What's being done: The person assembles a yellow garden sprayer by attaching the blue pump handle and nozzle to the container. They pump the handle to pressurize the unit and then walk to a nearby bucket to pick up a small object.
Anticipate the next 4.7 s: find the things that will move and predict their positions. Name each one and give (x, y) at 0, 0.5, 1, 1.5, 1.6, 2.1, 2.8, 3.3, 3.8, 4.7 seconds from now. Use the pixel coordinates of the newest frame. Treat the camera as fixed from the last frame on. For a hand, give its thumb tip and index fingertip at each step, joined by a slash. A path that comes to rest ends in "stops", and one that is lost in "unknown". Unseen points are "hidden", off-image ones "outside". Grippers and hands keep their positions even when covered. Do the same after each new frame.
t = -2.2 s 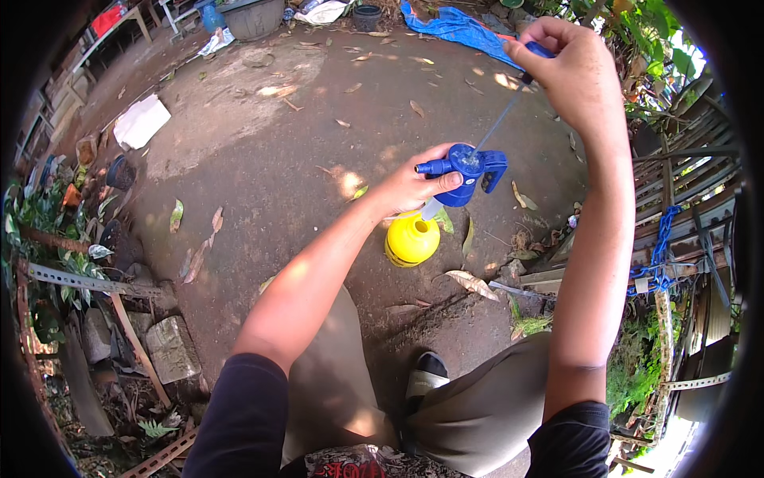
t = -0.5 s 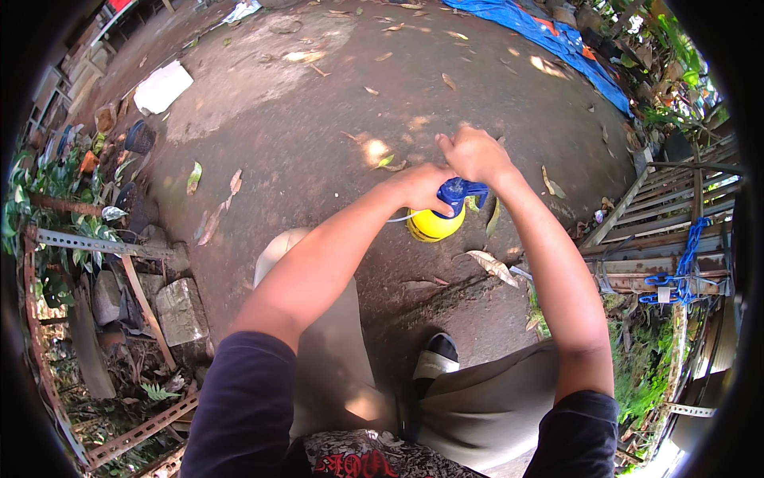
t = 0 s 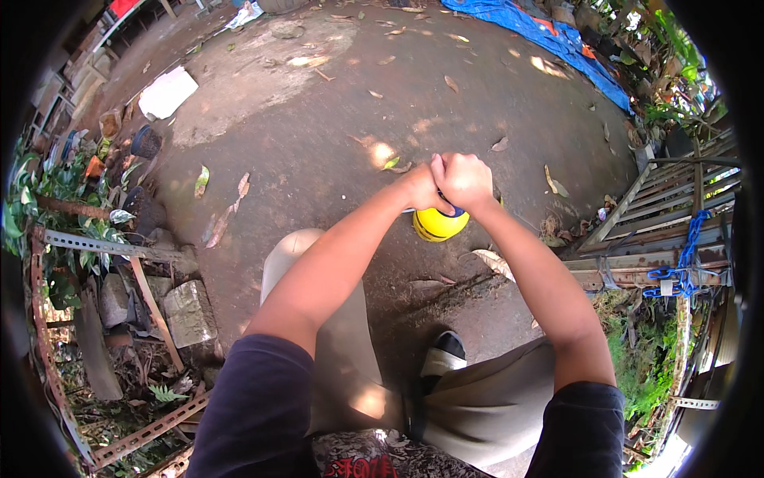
blue sprayer pump head: (451, 208) (457, 198) (457, 194) (487, 158) (492, 149) (497, 177) (519, 133) (501, 138) (470, 154) (479, 157)
left hand: (452, 213)/(455, 176) (448, 217)/(455, 189) (448, 214)/(460, 185) (491, 176)/(498, 133) (498, 168)/(503, 123) (505, 181)/(515, 145) (530, 147)/(519, 89) (505, 151)/(493, 100) (474, 166)/(470, 127) (477, 164)/(486, 132)
right hand: (433, 158)/(446, 173) (457, 86)/(476, 122) (467, 93)/(484, 137) (530, 6)/(547, 43) outside/(551, 32) (504, 10)/(507, 7) outside (482, 24)/(490, 12) (465, 51)/(488, 51) (512, 43)/(520, 29)

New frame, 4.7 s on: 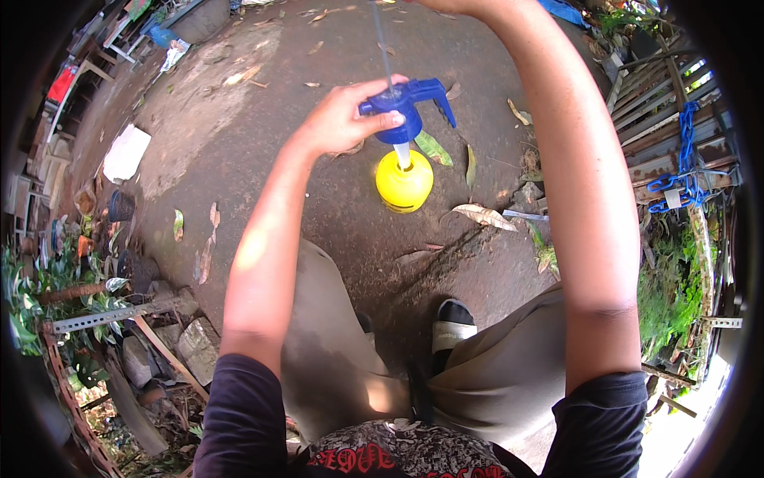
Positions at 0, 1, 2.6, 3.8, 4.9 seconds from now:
blue sprayer pump head: (395, 112) (392, 114) (368, 90) (379, 113) (381, 77)
left hand: (402, 120)/(405, 83) (403, 121)/(396, 82) (339, 72)/(369, 53) (379, 104)/(388, 87) (406, 88)/(379, 41)
right hand: outside outside outside (344, 45)/(356, 41) outside

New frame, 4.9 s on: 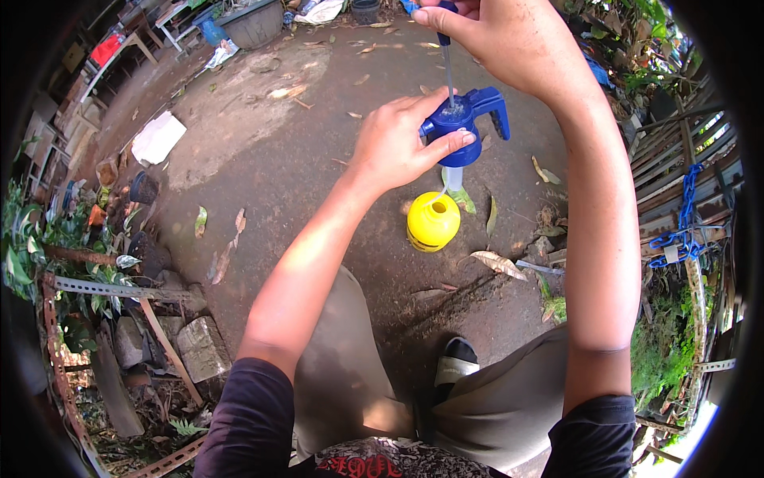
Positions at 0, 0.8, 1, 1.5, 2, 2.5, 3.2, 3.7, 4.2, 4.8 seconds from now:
blue sprayer pump head: (455, 129) (454, 130) (446, 143) (448, 166) (445, 203) stops
left hand: (467, 141)/(450, 94) (467, 140)/(446, 99) (456, 151)/(437, 113) (457, 177)/(452, 138) (440, 217)/(444, 188) (442, 223)/(441, 198) stops
right hand: (432, 11)/(449, 7) (407, 18)/(418, 7) (413, 50)/(422, 38) (446, 94)/(453, 77) (446, 177)/(452, 162) (444, 205)/(453, 190) (453, 152)/(467, 139) (439, 192)/(453, 192) (442, 171)/(460, 188) (447, 155)/(464, 179)

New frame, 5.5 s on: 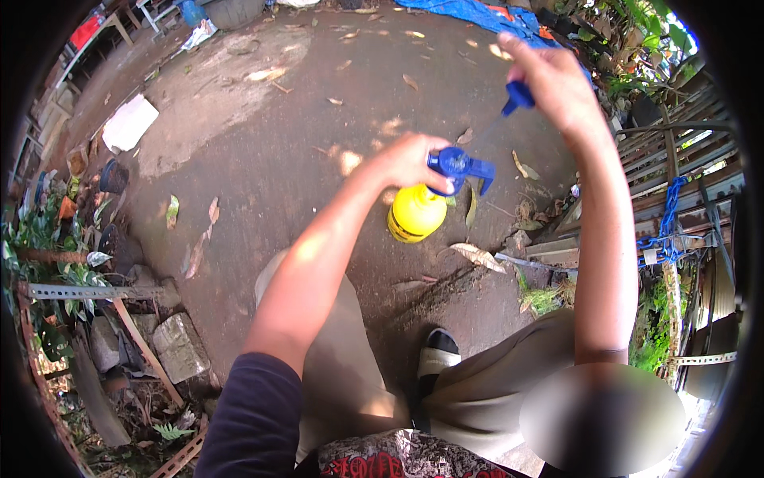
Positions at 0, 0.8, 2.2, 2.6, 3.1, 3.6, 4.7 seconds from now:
blue sprayer pump head: (450, 168) (420, 137) (401, 124) (390, 120) (408, 98) (460, 82) (444, 143)
left hand: (444, 191)/(455, 157) (422, 134)/(418, 117) (369, 124)/(398, 102) (354, 118)/(389, 97) (366, 85)/(394, 78) (394, 96)/(410, 112) (395, 118)/(403, 127)
right hand: (499, 38)/(518, 79) (502, 37)/(516, 62) (426, 51)/(450, 115) (418, 74)/(428, 113) (428, 54)/(438, 89) (488, 40)/(489, 92) (479, 118)/(471, 161)

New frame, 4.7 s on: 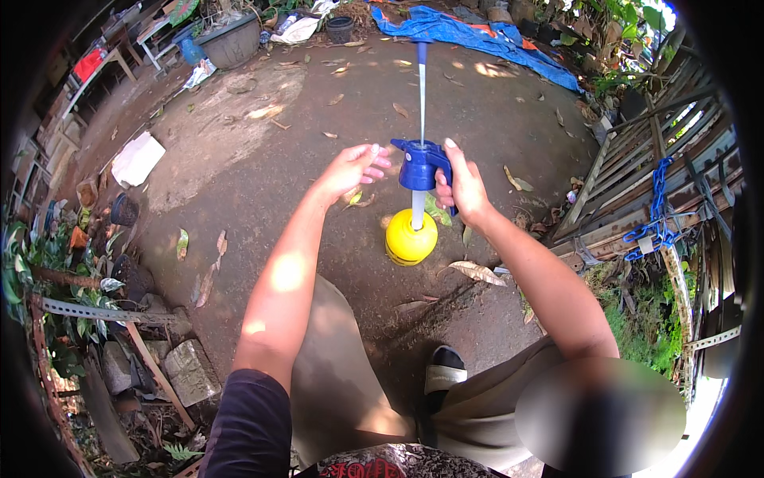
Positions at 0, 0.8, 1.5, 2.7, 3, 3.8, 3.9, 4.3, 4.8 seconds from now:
blue sprayer pump head: (420, 165) (425, 220) (418, 222) (418, 224) (416, 227) (404, 227) stops
yellow sprayer bottle: (411, 238) (411, 238) (411, 238) (411, 238) (411, 238) (411, 238) (411, 238) (403, 253) (402, 247)
left hand: (377, 148)/(387, 155) (430, 225)/(432, 206) (379, 216)/(378, 194) (361, 214)/(360, 201) (361, 219)/(359, 205) (378, 256)/(367, 225) (381, 267)/(364, 240) (403, 270)/(391, 218) (400, 269)/(403, 214)
right hand: (449, 137)/(448, 178) (438, 226)/(442, 229) (433, 245)/(433, 220) (457, 249)/(452, 242) (427, 293)/(407, 288) (403, 246)/(428, 233) (407, 244)/(429, 222) (405, 245)/(406, 216) (391, 233)/(412, 217)

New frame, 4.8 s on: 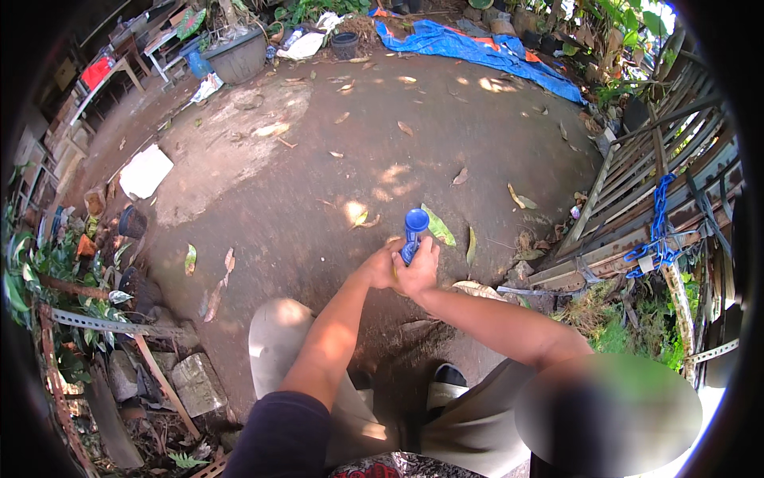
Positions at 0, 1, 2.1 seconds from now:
blue sprayer pump head: (411, 247) (410, 269) (417, 260)
left hand: (405, 289)/(408, 236) (390, 296)/(398, 257) (402, 293)/(407, 243)
right hand: (397, 256)/(417, 239) (369, 240)/(399, 249) (390, 217)/(411, 237)

